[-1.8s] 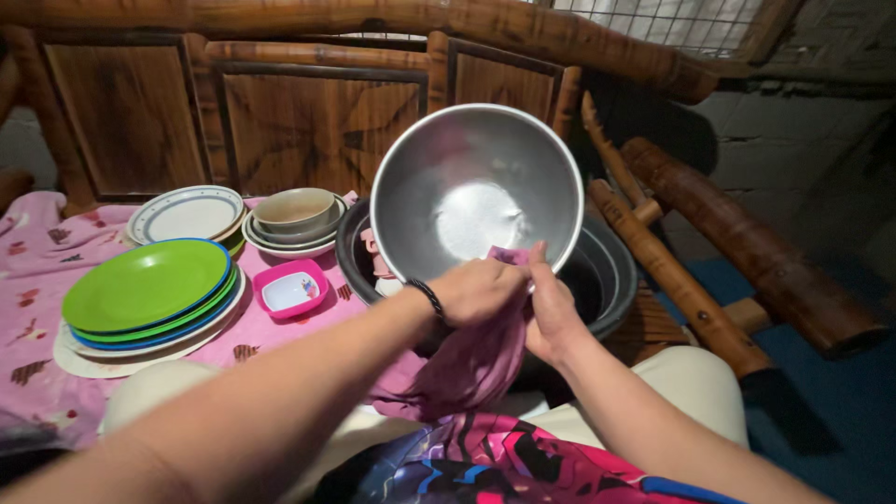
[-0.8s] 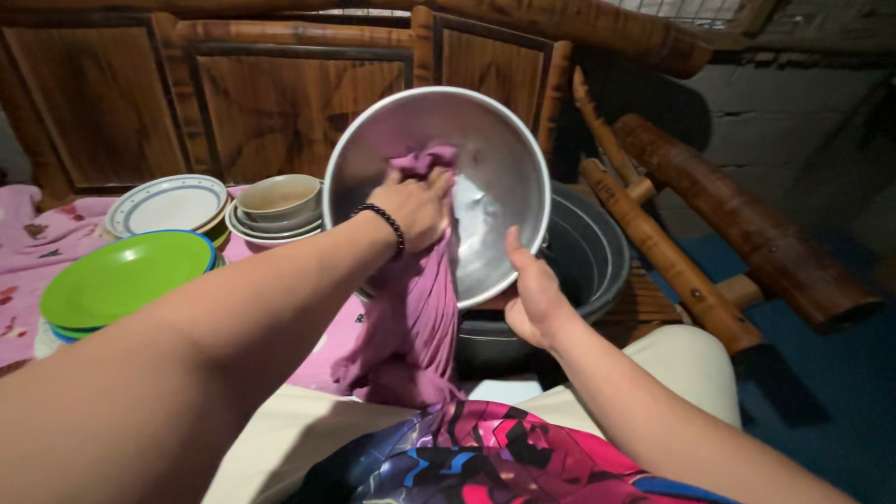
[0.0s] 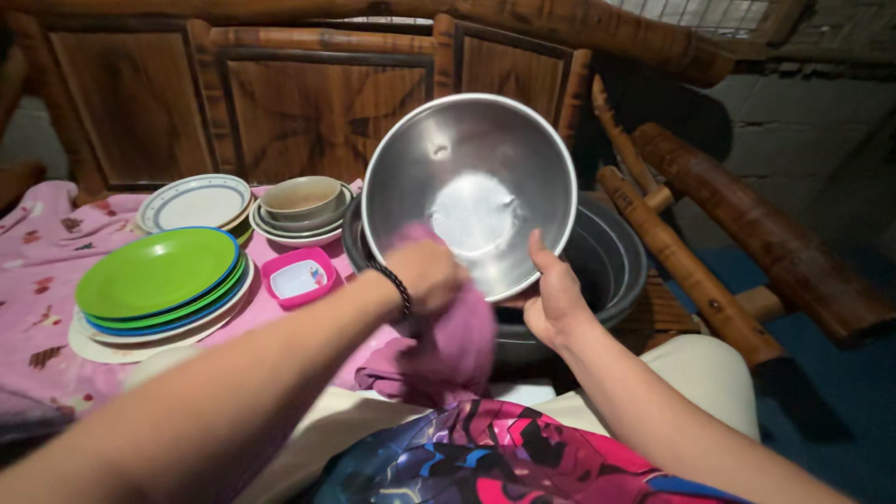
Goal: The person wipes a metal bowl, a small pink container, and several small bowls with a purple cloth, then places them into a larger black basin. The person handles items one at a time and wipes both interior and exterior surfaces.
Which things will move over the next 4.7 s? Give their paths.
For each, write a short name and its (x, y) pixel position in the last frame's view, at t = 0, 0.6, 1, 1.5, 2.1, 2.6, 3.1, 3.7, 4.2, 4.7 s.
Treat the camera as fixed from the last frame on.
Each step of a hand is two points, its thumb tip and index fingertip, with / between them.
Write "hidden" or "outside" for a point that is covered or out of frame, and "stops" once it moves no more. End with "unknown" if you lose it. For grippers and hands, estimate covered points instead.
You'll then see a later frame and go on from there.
metal mixing bowl: (469, 197) (463, 204) (452, 192) (503, 226) (547, 195) (505, 205) (524, 193) (504, 218) (503, 161) (510, 113)
purple cloth: (441, 336) (443, 316) (443, 350) (405, 269) (476, 289) (446, 274) (458, 289) (438, 283) (426, 308) (438, 336)
left hand: (455, 284)/(445, 285) (447, 245)/(435, 230) (453, 304)/(469, 285) (420, 198)/(455, 175) (521, 141)/(524, 121) (474, 95)/(472, 104) (495, 131)/(493, 107) (460, 107)/(452, 120) (405, 206)/(413, 221) (501, 211)/(480, 147)
right hand: (539, 232)/(512, 234) (530, 232)/(503, 235) (524, 212)/(491, 224) (556, 233)/(579, 172) (557, 181)/(537, 183) (540, 166)/(527, 195) (554, 174)/(529, 186) (558, 172)/(537, 191) (599, 123)/(581, 137) (594, 102)/(562, 111)

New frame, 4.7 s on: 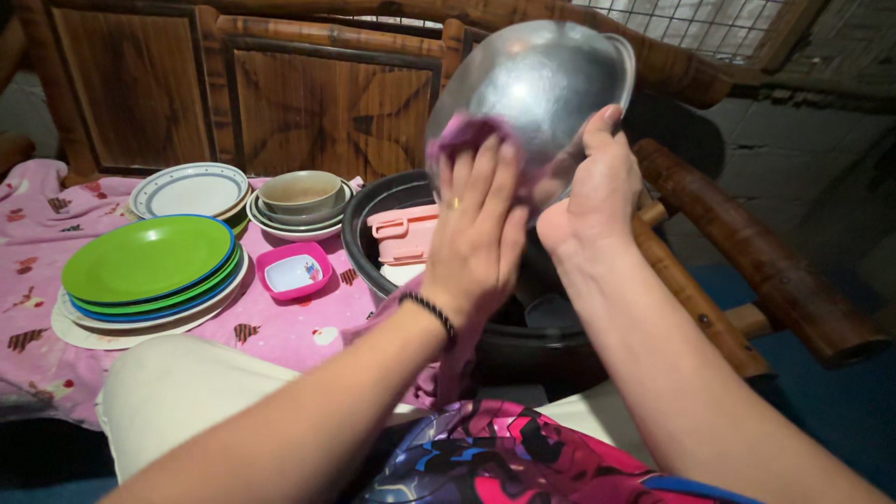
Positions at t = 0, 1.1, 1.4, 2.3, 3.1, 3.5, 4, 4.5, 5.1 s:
metal mixing bowl: (532, 112) (530, 168) (529, 186) (509, 143) (493, 187) (504, 200) (469, 208) (487, 203) (486, 206)
purple cloth: (451, 329) (445, 274) (439, 282) (456, 286) (422, 313) (408, 306) (429, 330) (460, 345) (441, 355)
left hand: (521, 209)/(505, 143) (498, 88)/(504, 63) (516, 99)/(521, 91) (488, 252)/(475, 165) (404, 194)/(385, 170) (410, 107)/(405, 105) (510, 270)/(514, 255) (531, 265)/(524, 277) (488, 297)/(476, 298)
right hand: (616, 107)/(584, 114) (572, 155)/(541, 178) (574, 152)/(558, 190) (551, 91)/(523, 93) (560, 210)/(588, 194) (557, 235)/(535, 232) (536, 255)/(521, 255) (545, 245)/(527, 243) (549, 243)/(534, 236)

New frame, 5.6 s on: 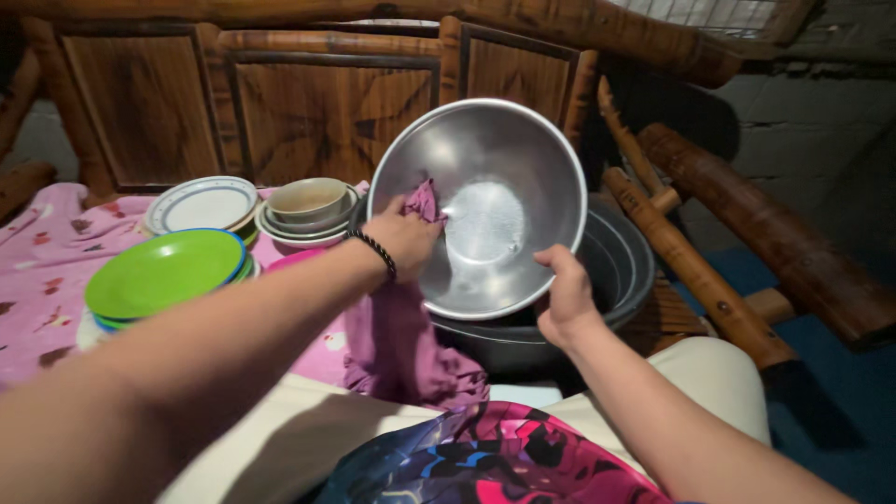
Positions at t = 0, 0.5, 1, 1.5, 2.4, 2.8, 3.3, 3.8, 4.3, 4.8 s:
metal mixing bowl: (477, 209) (466, 207) (472, 213) (469, 210) (470, 213) (462, 204) (468, 212) (459, 211) (469, 203) (466, 216)
purple cloth: (399, 329) (468, 345) (437, 348) (426, 312) (429, 323) (473, 343) (444, 352) (429, 363) (448, 316) (474, 364)
left hand: (423, 251)/(441, 225) (531, 269)/(551, 245) (467, 302)/(458, 300) (454, 235)/(460, 184) (447, 269)/(451, 247) (545, 259)/(551, 235) (483, 289)/(476, 291) (509, 288)/(512, 287) (497, 223)/(500, 178) (502, 333)/(492, 313)
right hand: (545, 252)/(530, 245) (544, 238)/(518, 240) (546, 245)/(533, 236) (544, 231)/(521, 226) (544, 233)/(521, 228) (558, 224)/(524, 221) (545, 236)/(524, 230) (524, 246)/(512, 237) (543, 242)/(517, 236) (543, 233)/(517, 233)

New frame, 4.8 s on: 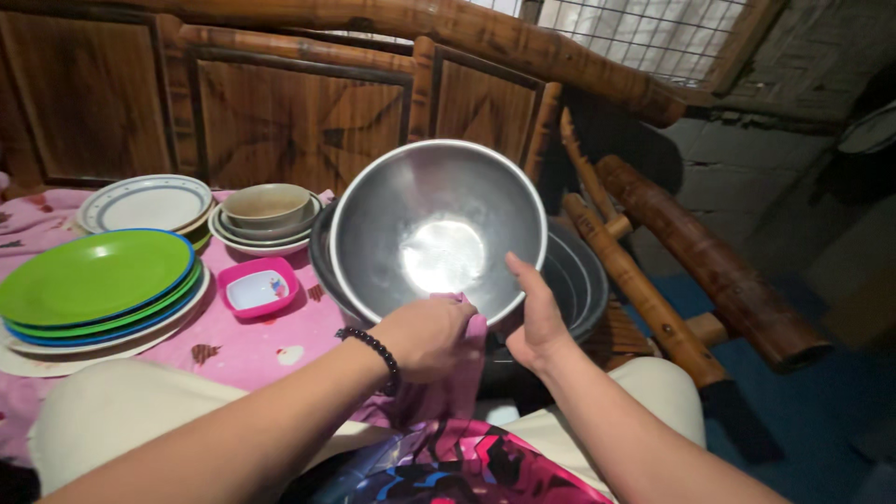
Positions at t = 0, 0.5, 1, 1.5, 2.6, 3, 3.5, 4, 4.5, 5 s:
metal mixing bowl: (438, 235) (462, 219) (459, 239) (474, 202) (482, 247) (477, 243) (467, 241) (478, 244) (487, 262) (485, 258)
purple cloth: (441, 385) (391, 341) (374, 282) (411, 310) (424, 310) (422, 314) (409, 313) (421, 319) (430, 320) (416, 312)
left hand: (470, 354)/(460, 333) (457, 261)/(444, 254) (425, 175)/(435, 168) (457, 132)/(450, 89) (458, 156)/(463, 159) (438, 163)/(443, 156) (431, 145)/(416, 141) (454, 171)/(452, 148) (468, 192)/(471, 176) (458, 165)/(450, 158)
right hand: (513, 256)/(487, 254) (570, 248)/(511, 232) (496, 260)/(494, 242) (499, 202)/(492, 196) (504, 224)/(492, 220) (494, 224)/(480, 220) (482, 228)/(469, 225) (490, 223)/(478, 224) (494, 222)/(480, 220) (498, 226)/(485, 222)

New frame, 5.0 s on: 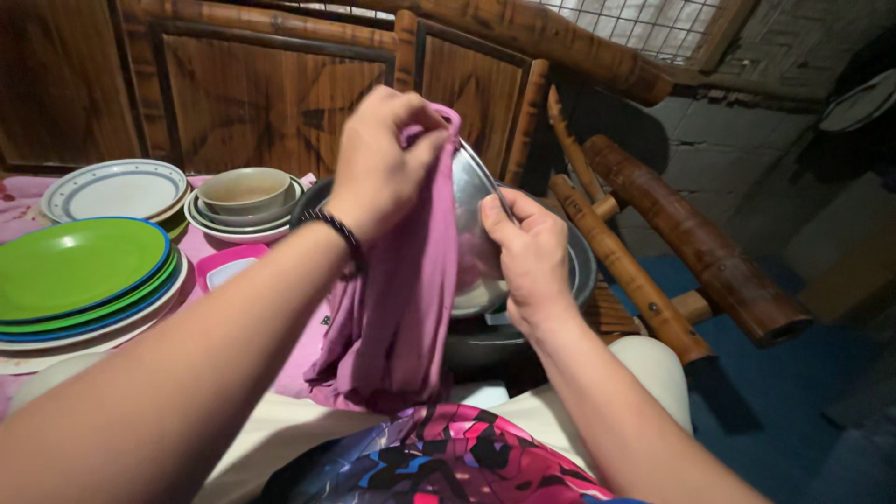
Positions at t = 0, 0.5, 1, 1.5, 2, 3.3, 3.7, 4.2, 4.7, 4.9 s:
metal mixing bowl: (470, 231) (435, 197) (437, 140) (439, 112) (425, 136) (438, 168) (419, 214) (336, 222) (250, 193) (240, 178)
purple cloth: (399, 287) (352, 314) (395, 339) (404, 315) (416, 318) (378, 333) (389, 337) stops
left hand: (441, 133)/(433, 125) (356, 133)/(366, 142) (423, 249)/(436, 236) (468, 207)/(492, 205) (476, 162)/(486, 117) (388, 245)/(382, 247) (261, 166)/(338, 210) (259, 260)/(285, 253) (180, 219)/(198, 224) (74, 191)/(165, 207)
right hand: (483, 197)/(471, 194) (525, 177)/(515, 188) (495, 148)/(487, 150) (473, 154)/(466, 143) (490, 153)/(478, 138) (487, 158)/(477, 139) (473, 251)/(452, 227) (451, 230)/(422, 200) (344, 207)/(324, 214) (321, 196)/(307, 199)

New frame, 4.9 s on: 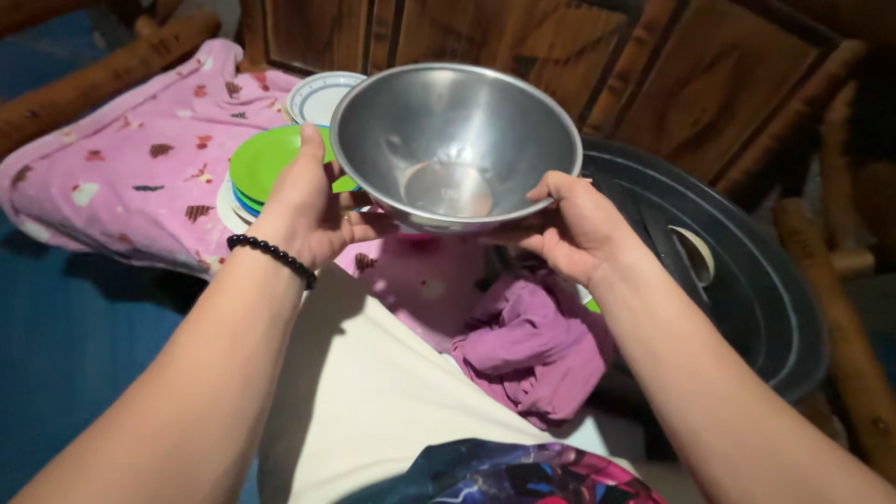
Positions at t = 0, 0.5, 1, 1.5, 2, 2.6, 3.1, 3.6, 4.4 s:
metal mixing bowl: (456, 147) (440, 103) (460, 103) (477, 109) (487, 112) (476, 134) (413, 87) (406, 104) (397, 139)
small pink container with white inner dish: (417, 244) (417, 244) (410, 163) (419, 157) (404, 88) outside (442, 39) (428, 49) (382, 124)
left hand: (313, 125)/(377, 156) (363, 207)/(365, 216) (398, 217)/(393, 226) (395, 226)/(386, 228) (330, 206)/(339, 206) (362, 96)/(371, 97) (389, 126)/(371, 95) (367, 124)/(368, 120) (349, 232)/(333, 233)
right hand: (534, 192)/(512, 187) (505, 136)/(487, 137) (519, 129)/(498, 133) (531, 139)/(508, 140) (539, 148)/(542, 126) (512, 171)/(524, 134) (476, 139)/(480, 111) (465, 145)/(472, 119) (423, 176)/(467, 164)

